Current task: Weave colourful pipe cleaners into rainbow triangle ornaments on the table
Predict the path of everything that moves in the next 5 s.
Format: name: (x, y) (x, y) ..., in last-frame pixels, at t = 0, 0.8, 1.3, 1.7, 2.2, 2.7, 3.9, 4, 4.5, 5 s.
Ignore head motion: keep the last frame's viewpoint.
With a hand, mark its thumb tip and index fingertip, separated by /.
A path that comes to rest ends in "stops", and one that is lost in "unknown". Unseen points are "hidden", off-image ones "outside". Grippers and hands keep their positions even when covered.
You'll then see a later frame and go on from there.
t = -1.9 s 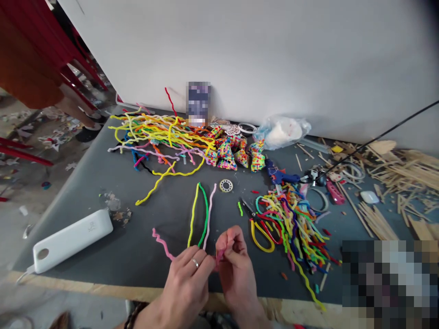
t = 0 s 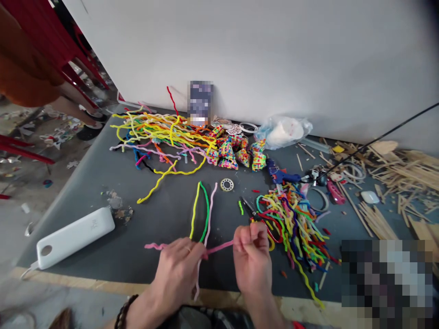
bright pink pipe cleaner: (207, 251) (205, 249) (213, 244) (212, 239) (217, 250) (218, 249) (222, 246) (224, 250) (222, 256) (221, 245)
left hand: (192, 245)/(201, 258) (189, 245)/(198, 253) (194, 242)/(197, 251) (189, 240)/(195, 238) (198, 249)/(204, 254) (191, 241)/(197, 245) (176, 234)/(183, 241) (178, 244)/(188, 253) (178, 247)/(182, 259) (176, 233)/(178, 243)
right hand: (237, 239)/(250, 240) (250, 243)/(262, 250) (240, 243)/(254, 252) (251, 230)/(264, 233) (255, 245)/(271, 249) (260, 246)/(271, 254) (269, 249)/(284, 256) (277, 247)/(294, 256) (275, 255)/(294, 261) (272, 247)/(291, 253)

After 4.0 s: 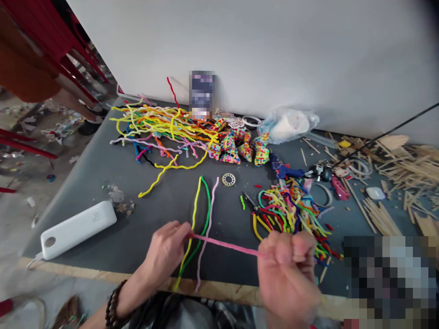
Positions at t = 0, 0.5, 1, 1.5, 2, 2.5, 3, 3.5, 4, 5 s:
bright pink pipe cleaner: (225, 244) (223, 250) (222, 238) (228, 242) (223, 235) (224, 226) (228, 231) (235, 241) (218, 235) (202, 250)
left hand: (179, 238)/(189, 246) (179, 241)/(183, 252) (177, 227)/(179, 237) (184, 242)/(184, 255) (177, 224)/(173, 236) (175, 228)/(175, 242) (181, 235)/(182, 247) (195, 276)/(193, 291) (207, 277)/(205, 291) (201, 219)/(204, 223)
right hand: (279, 241)/(296, 250) (277, 249)/(297, 255) (275, 241)/(293, 248) (285, 233)/(308, 236) (283, 235)/(303, 240) (285, 221)/(307, 216) (291, 213)/(305, 215) (277, 192)/(278, 194) (229, 182)/(230, 176) (199, 247)/(201, 254)

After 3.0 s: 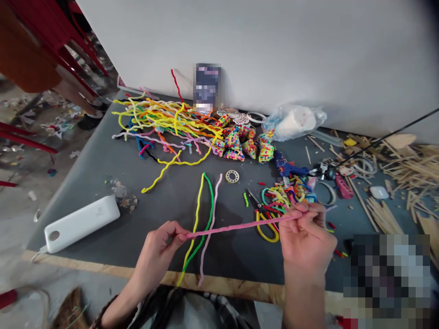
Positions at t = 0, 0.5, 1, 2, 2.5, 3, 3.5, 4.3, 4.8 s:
bright pink pipe cleaner: (233, 228) (240, 236) (221, 231) (206, 247) (205, 238) (197, 246) (204, 238) (220, 227) (219, 224)
left hand: (185, 231)/(185, 242) (199, 271)/(197, 285) (210, 272)/(208, 285) (206, 215)/(209, 219) (193, 211)/(194, 215) (182, 211)/(173, 204) (178, 200)/(178, 202) (185, 207)/(183, 189) (205, 237)/(201, 208)
right hand: (297, 211)/(312, 213) (284, 189)/(285, 191) (234, 178)/(235, 173) (203, 243)/(206, 250) (205, 245)/(207, 256) (207, 256)/(207, 268) (216, 245)/(216, 255) (218, 231)/(217, 227) (219, 227)/(221, 223)

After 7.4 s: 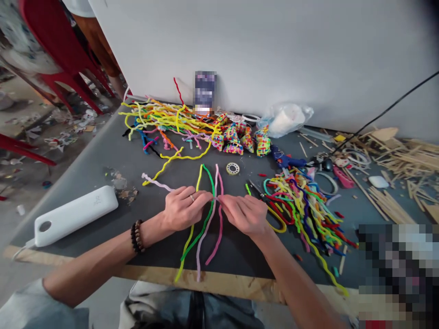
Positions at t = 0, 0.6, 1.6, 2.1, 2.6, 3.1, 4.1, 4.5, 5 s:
lavender pipe cleaner: (175, 192) (177, 186) (177, 179) (176, 185) (179, 182) (184, 181) (195, 183) (195, 178) (207, 182)
left hand: (204, 196)/(209, 199) (206, 195)/(212, 195) (204, 192)/(205, 190) (204, 195)/(204, 201) (196, 193)/(202, 199) (199, 200)/(205, 210) (206, 204)/(210, 200) (193, 189)/(202, 196) (193, 188)/(202, 191)
right hand: (222, 202)/(219, 199) (223, 197)/(218, 197) (224, 194)/(224, 200) (226, 195)/(226, 198) (232, 195)/(229, 195) (231, 198)/(236, 205) (242, 197)/(248, 203) (235, 203)/(238, 212) (249, 192)/(254, 199)

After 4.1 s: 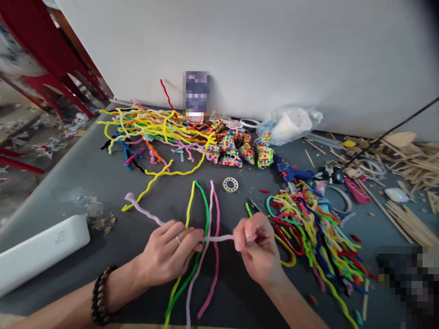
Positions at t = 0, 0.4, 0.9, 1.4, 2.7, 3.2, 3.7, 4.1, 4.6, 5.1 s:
lavender pipe cleaner: (175, 230) (178, 218) (193, 225) (196, 222) (201, 217) (203, 214) (218, 236) (213, 212) (220, 215) (223, 209)
left hand: (197, 240)/(203, 234) (181, 217)/(193, 225) (182, 217)/(192, 221) (186, 223)/(194, 223) (175, 209)/(186, 215) (179, 215)/(188, 219) (190, 230)/(188, 242) (168, 205)/(180, 209) (183, 220)/(190, 224) (180, 206)/(183, 212)
right hand: (242, 236)/(250, 243) (232, 248)/(237, 257) (251, 230)/(258, 236) (257, 218)/(268, 222) (272, 225)/(282, 232) (269, 213)/(285, 211) (283, 219)/(299, 221) (286, 218)/(301, 219) (290, 206)/(310, 203) (295, 205)/(314, 205)

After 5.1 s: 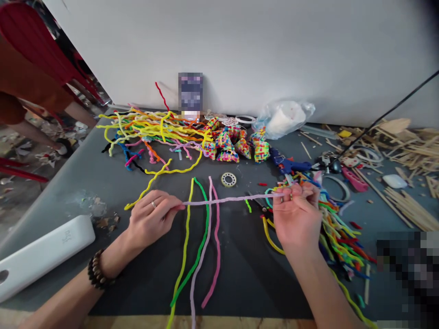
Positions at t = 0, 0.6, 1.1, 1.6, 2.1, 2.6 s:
lavender pipe cleaner: (219, 201) (218, 197) (215, 193) (215, 200) (205, 197) (194, 203)
left hand: (178, 201)/(181, 207) (175, 199)/(183, 198) (163, 185)/(161, 191) (152, 181)/(149, 199) (142, 175)/(137, 179) (137, 178)/(125, 176)
right hand: (289, 193)/(307, 192) (293, 193)/(312, 192) (276, 193)/(290, 195) (272, 195)/(287, 193) (270, 193)/(276, 197) (250, 215)/(259, 218)

